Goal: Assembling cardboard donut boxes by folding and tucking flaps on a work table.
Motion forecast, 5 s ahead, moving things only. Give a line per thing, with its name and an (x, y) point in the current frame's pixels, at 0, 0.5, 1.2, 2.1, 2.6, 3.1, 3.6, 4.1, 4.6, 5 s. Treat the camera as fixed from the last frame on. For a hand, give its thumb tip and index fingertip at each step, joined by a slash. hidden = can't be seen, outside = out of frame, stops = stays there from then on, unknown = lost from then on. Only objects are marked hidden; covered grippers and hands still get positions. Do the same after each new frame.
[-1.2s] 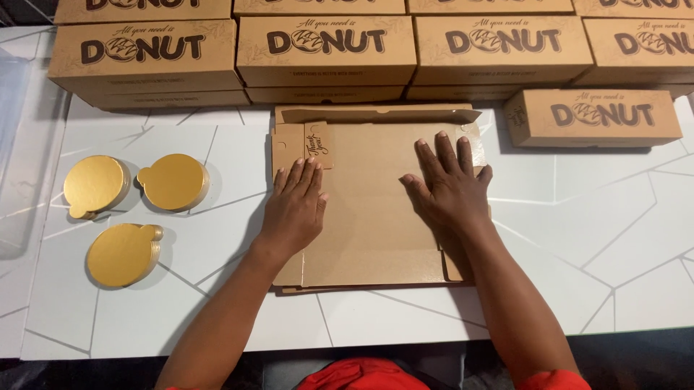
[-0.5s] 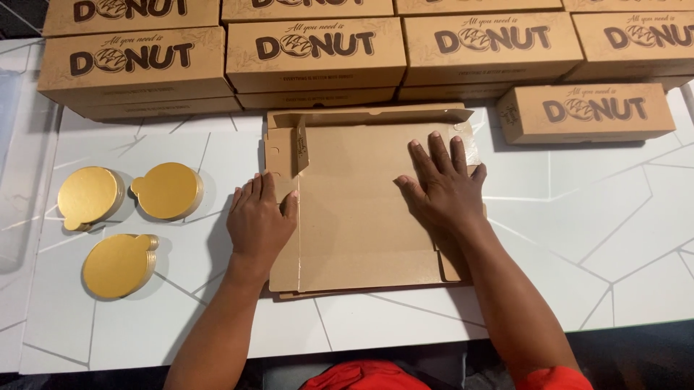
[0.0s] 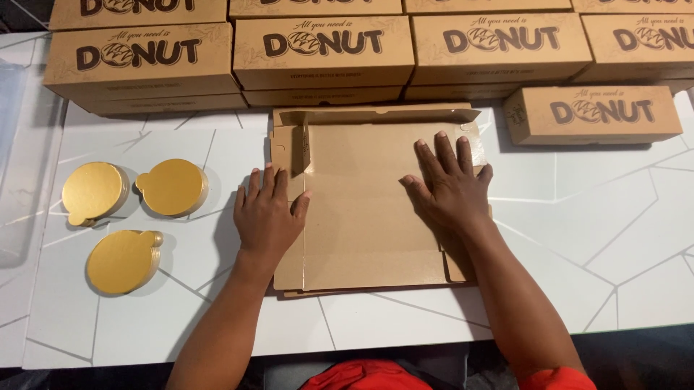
left hand: (309, 191)/(283, 172) (304, 188)/(279, 170) (332, 210)/(322, 187) (336, 215)/(319, 186) (336, 213)/(319, 186) (336, 215)/(320, 183) (339, 220)/(323, 184) (337, 217)/(320, 180) (337, 217)/(323, 180) (333, 215)/(323, 184)

